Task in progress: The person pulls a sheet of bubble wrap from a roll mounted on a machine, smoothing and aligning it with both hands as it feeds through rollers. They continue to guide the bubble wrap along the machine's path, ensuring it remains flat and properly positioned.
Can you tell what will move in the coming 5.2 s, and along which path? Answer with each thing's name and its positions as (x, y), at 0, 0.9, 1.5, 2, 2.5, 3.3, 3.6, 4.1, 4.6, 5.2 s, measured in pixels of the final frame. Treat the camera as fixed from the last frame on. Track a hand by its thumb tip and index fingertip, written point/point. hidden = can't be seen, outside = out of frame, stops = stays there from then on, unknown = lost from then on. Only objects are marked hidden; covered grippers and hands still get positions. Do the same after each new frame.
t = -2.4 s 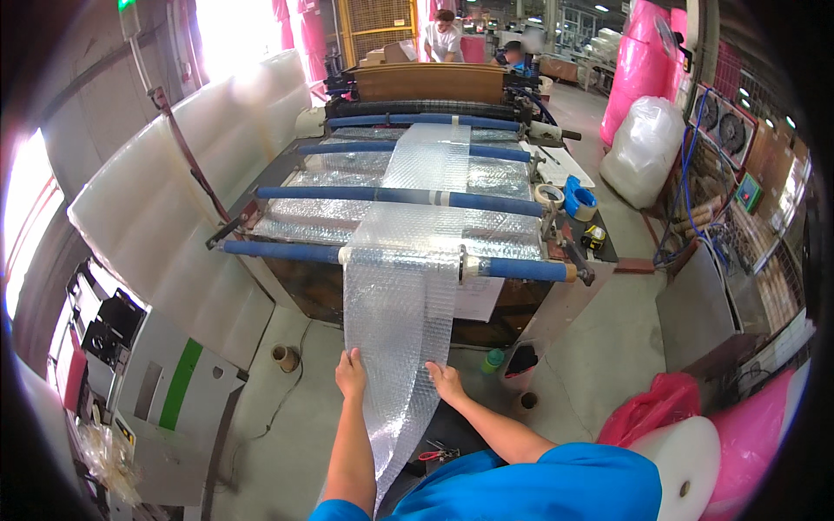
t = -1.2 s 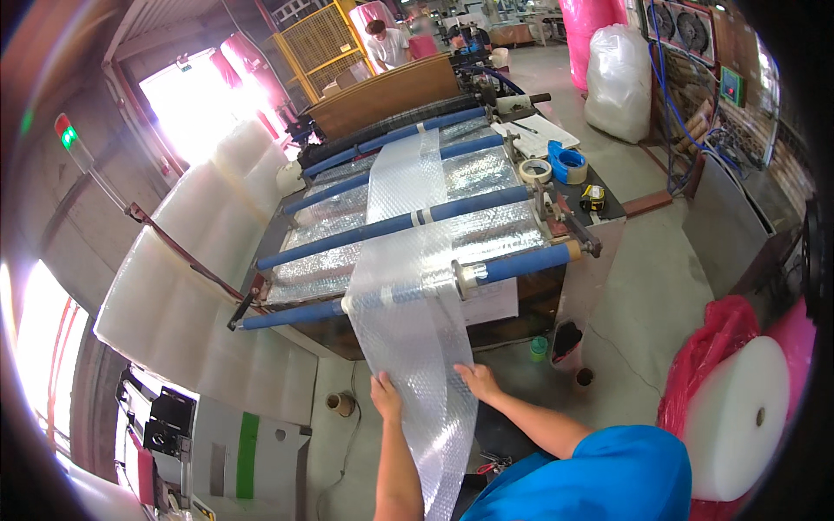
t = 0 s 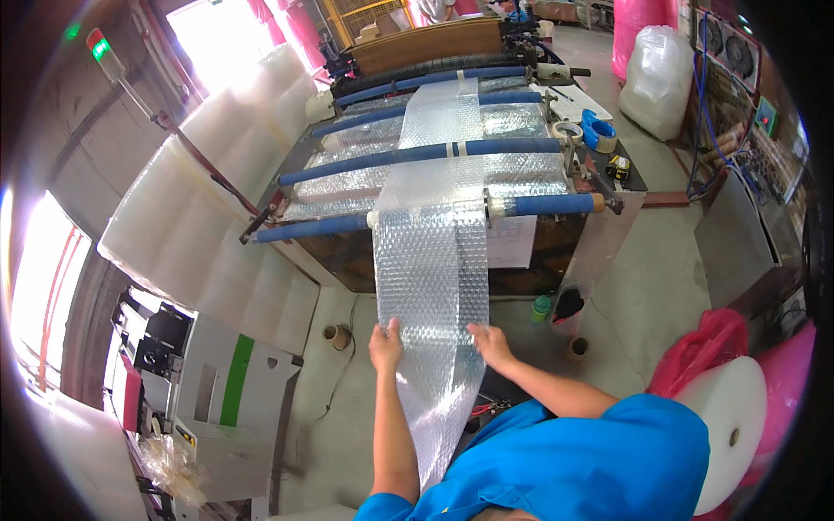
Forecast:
clear bubble wrap sheet: (431, 274) (429, 264) (435, 260) (434, 248) (438, 267) (440, 264) (438, 261) (436, 262) (438, 261) (434, 255)
left hand: (394, 321)/(387, 331) (380, 325)/(381, 334) (386, 329)/(389, 340) (379, 255)/(382, 267) (409, 320)/(388, 324) (424, 324)/(402, 328) (420, 321)/(400, 322) (418, 325)/(398, 326) (418, 315)/(400, 312) (413, 294)/(391, 294)
right hand: (471, 327)/(476, 342) (472, 325)/(475, 335) (477, 327)/(482, 339) (476, 255)/(480, 271) (466, 323)/(472, 335) (478, 320)/(486, 337) (474, 318)/(481, 331) (471, 321)/(478, 335) (473, 313)/(481, 328) (464, 294)/(468, 297)

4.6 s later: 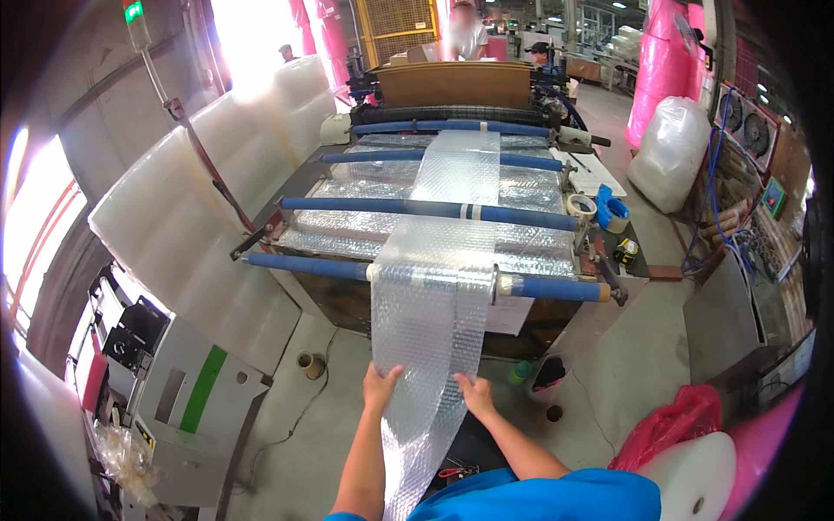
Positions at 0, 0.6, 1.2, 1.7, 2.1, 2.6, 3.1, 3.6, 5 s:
clear bubble wrap sheet: (429, 319) (427, 313) (412, 348) (426, 330) (431, 324) (432, 318) (431, 323) (425, 322) (428, 329)
left hand: (401, 369)/(382, 362) (400, 349)/(376, 344) (358, 385)/(343, 383) (386, 383)/(371, 392) (385, 388)/(378, 402) (385, 387)/(377, 402) (383, 352)/(378, 363) (395, 368)/(377, 371) (373, 389)/(372, 401)
right hand: (456, 377)/(462, 391) (451, 358)/(454, 360) (444, 419)/(446, 439) (452, 396)/(455, 406) (455, 394)/(458, 404) (455, 393)/(456, 406) (459, 360)/(464, 375) (456, 346)/(455, 355) (456, 407)/(455, 422)

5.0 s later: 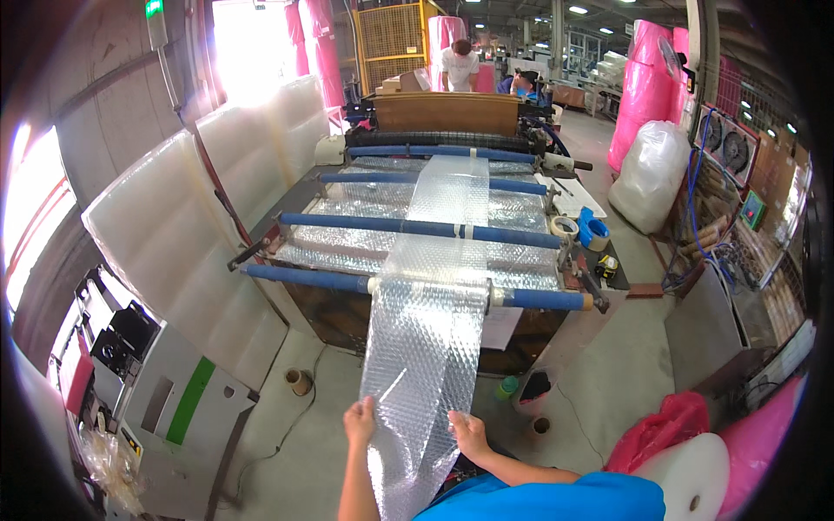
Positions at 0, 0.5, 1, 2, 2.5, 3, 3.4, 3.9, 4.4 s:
clear bubble wrap sheet: (424, 341) (421, 332) (426, 333) (412, 380) (422, 341) (413, 340) (420, 344) (423, 336) (421, 336)
left hand: (370, 400)/(368, 412) (378, 392)/(372, 397) (378, 361)/(377, 368) (353, 376)/(352, 381) (377, 383)/(370, 387) (362, 388)/(357, 394) (371, 386)/(366, 390) (381, 358)/(376, 363) (398, 334)/(373, 344)
right hand: (452, 414)/(451, 429) (452, 397)/(454, 409) (461, 364)/(462, 376) (461, 397)/(461, 422) (455, 390)/(457, 407) (443, 397)/(441, 412) (449, 398)/(447, 408) (457, 373)/(458, 386) (464, 331)/(464, 334)

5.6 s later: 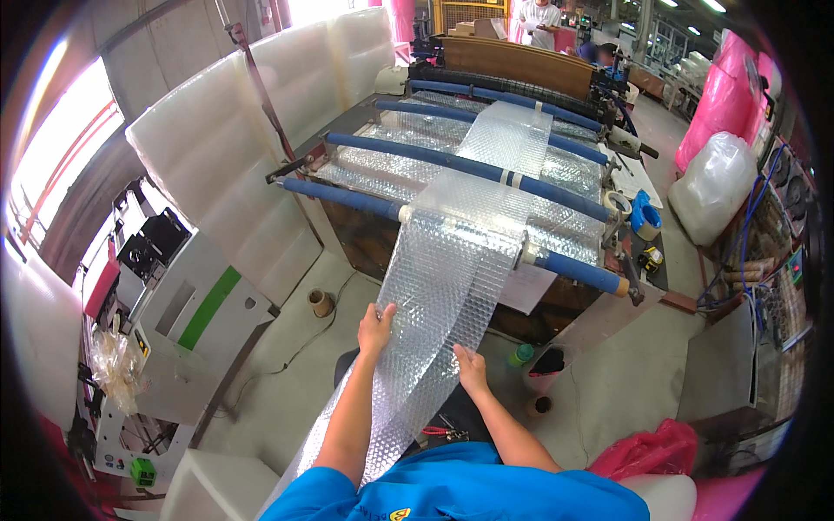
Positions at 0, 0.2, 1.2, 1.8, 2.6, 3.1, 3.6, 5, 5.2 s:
clear bubble wrap sheet: (437, 287) (443, 281) (445, 278) (445, 268) (434, 282) (442, 281) (447, 278) (415, 309) (431, 310)
left hand: (393, 307)/(379, 313) (395, 307)/(383, 312) (394, 289)/(388, 301) (409, 281)/(389, 263) (362, 315)/(357, 322) (384, 310)/(383, 320) (388, 308)/(387, 317) (357, 320)/(346, 326) (370, 327)/(364, 335)
right hand: (457, 347)/(454, 354) (457, 346)/(454, 352) (466, 329)/(465, 347) (462, 303)/(461, 306) (439, 355)/(437, 367) (458, 336)/(458, 350) (458, 342)/(457, 356) (442, 368)/(439, 385) (450, 367)/(446, 384)

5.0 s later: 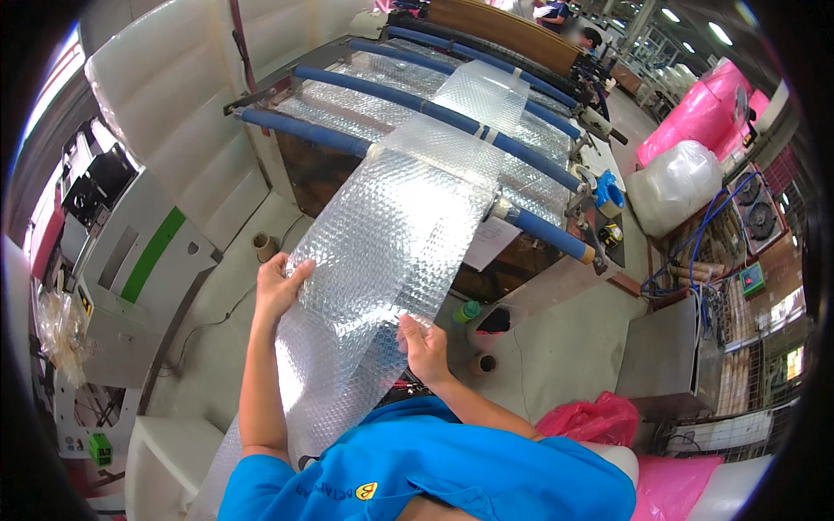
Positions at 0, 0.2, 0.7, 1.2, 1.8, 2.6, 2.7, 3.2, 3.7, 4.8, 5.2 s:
clear bubble wrap sheet: (378, 254) (391, 257) (397, 256) (403, 243) (376, 306) (394, 231) (400, 233) (394, 230) (408, 213) (402, 231) (406, 219)
left hand: (314, 263)/(301, 270) (324, 272)/(318, 280) (355, 262)/(343, 262) (353, 261)/(343, 261) (353, 270)/(341, 273) (376, 240)/(340, 227) (369, 252)/(332, 240) (322, 259)/(306, 266) (337, 259)/(328, 270) (332, 265)/(327, 276) (356, 196)/(350, 207)
right hand: (405, 319)/(400, 337) (410, 319)/(404, 337) (421, 298)/(418, 311) (420, 296)/(417, 310) (427, 301)/(422, 307) (425, 271)/(422, 276) (411, 291)/(407, 301) (397, 311)/(393, 328) (404, 300)/(401, 315) (407, 305)/(402, 319) (587, 151)/(576, 135)

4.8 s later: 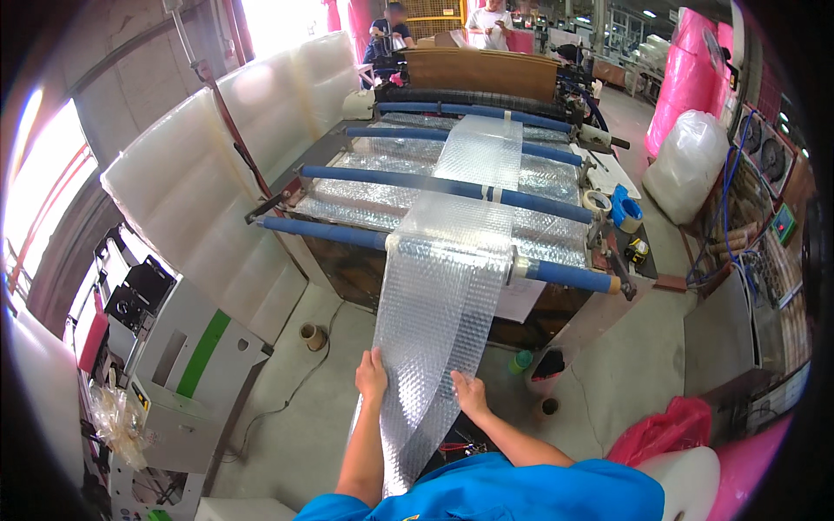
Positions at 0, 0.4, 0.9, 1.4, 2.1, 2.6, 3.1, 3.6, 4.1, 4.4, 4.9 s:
clear bubble wrap sheet: (437, 306) (438, 296) (437, 303) (442, 296) (430, 315) (438, 303) (439, 282) (436, 291) (428, 308) (435, 309) (439, 305)
left hand: (377, 350)/(375, 360) (385, 284)/(383, 294) (396, 269)/(383, 278) (398, 304)/(381, 310) (376, 343)/(364, 345) (398, 336)/(386, 342) (398, 314)/(384, 318) (399, 320)/(379, 320) (366, 356)/(358, 363) (374, 352)/(369, 359) (385, 354)/(380, 355)
right hand: (454, 374)/(453, 387) (579, 199)/(566, 184) unknown

